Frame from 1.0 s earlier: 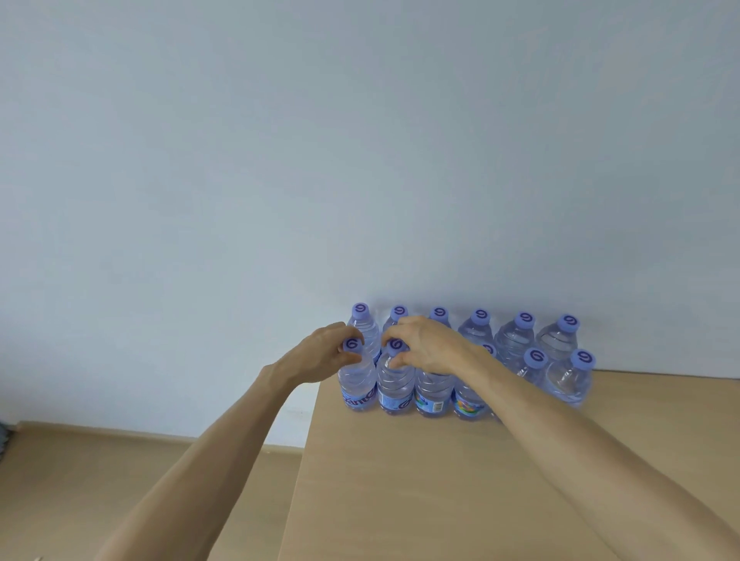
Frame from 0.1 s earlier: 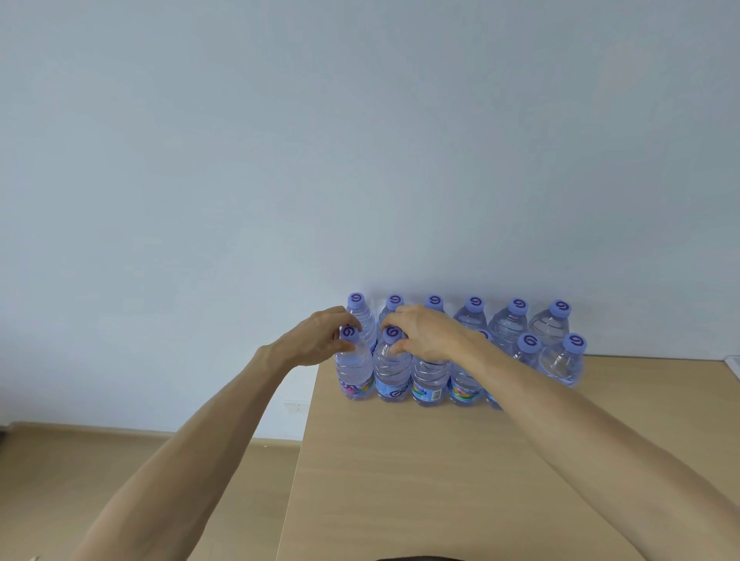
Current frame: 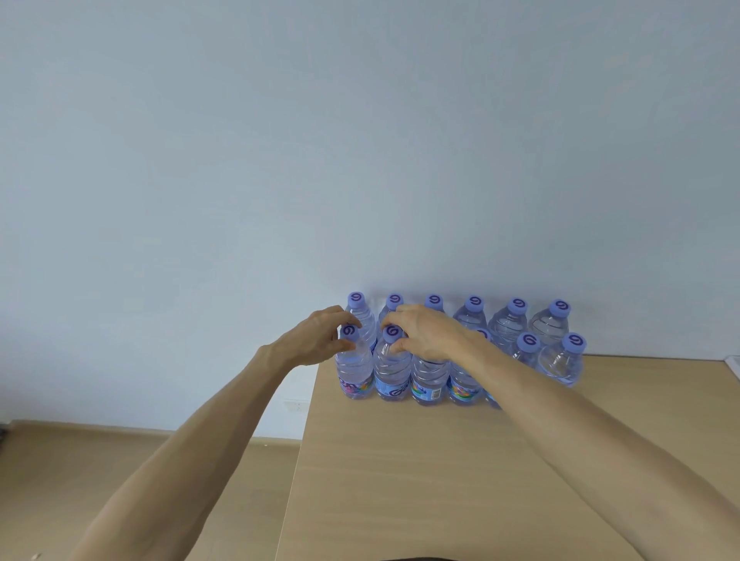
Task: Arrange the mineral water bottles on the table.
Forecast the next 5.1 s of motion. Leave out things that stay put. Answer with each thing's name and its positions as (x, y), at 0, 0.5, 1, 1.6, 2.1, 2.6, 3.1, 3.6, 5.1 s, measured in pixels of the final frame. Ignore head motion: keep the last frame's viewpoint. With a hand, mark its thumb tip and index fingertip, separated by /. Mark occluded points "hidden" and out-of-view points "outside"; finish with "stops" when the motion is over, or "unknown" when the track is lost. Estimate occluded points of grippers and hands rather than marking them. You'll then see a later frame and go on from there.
water bottle with purple cap: (519, 364) (519, 364) (519, 364) (519, 364) (519, 364) (519, 364) (519, 364) (519, 364) (540, 379)
left hand: (353, 344)/(356, 326) (353, 345)/(358, 325) (354, 342)/(344, 337) (355, 341)/(349, 332) (351, 339)/(351, 330) (350, 339)/(354, 328) (351, 340)/(354, 329) (409, 346)/(413, 319) (464, 343)/(459, 319)
right hand: (390, 345)/(384, 328) (391, 344)/(386, 327) (387, 345)/(389, 325) (382, 345)/(394, 329) (381, 343)/(390, 322) (377, 348)/(393, 330) (382, 343)/(389, 323) (424, 333)/(433, 320) (488, 352)/(495, 324)

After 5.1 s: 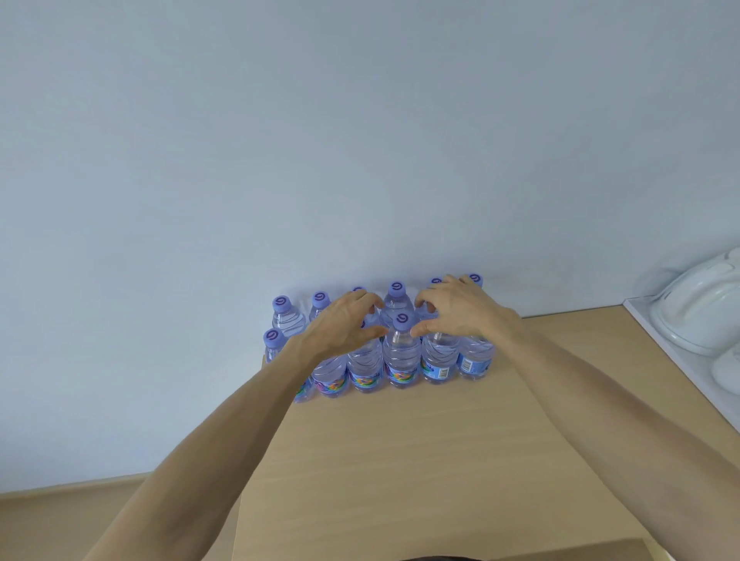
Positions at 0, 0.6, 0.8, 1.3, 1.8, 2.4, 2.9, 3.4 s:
water bottle with purple cap: (439, 350) (472, 342) (480, 342) (488, 341) (482, 341) (482, 343) (485, 342) (492, 345)
water bottle with purple cap: (476, 350) (489, 343) (490, 342) stops
left hand: (385, 328)/(380, 306) (451, 322)/(458, 307) (454, 321)/(454, 308) (453, 324)/(453, 310) (453, 323)/(446, 307) (453, 323)/(445, 306) (453, 324)/(444, 307) (454, 325)/(447, 299)
right hand: (409, 333)/(416, 306) (481, 322)/(470, 308) (476, 322)/(477, 306) (481, 323)/(472, 304) (484, 321)/(474, 308) (482, 324)/(477, 304) (483, 322)/(481, 309) (483, 319)/(487, 310)

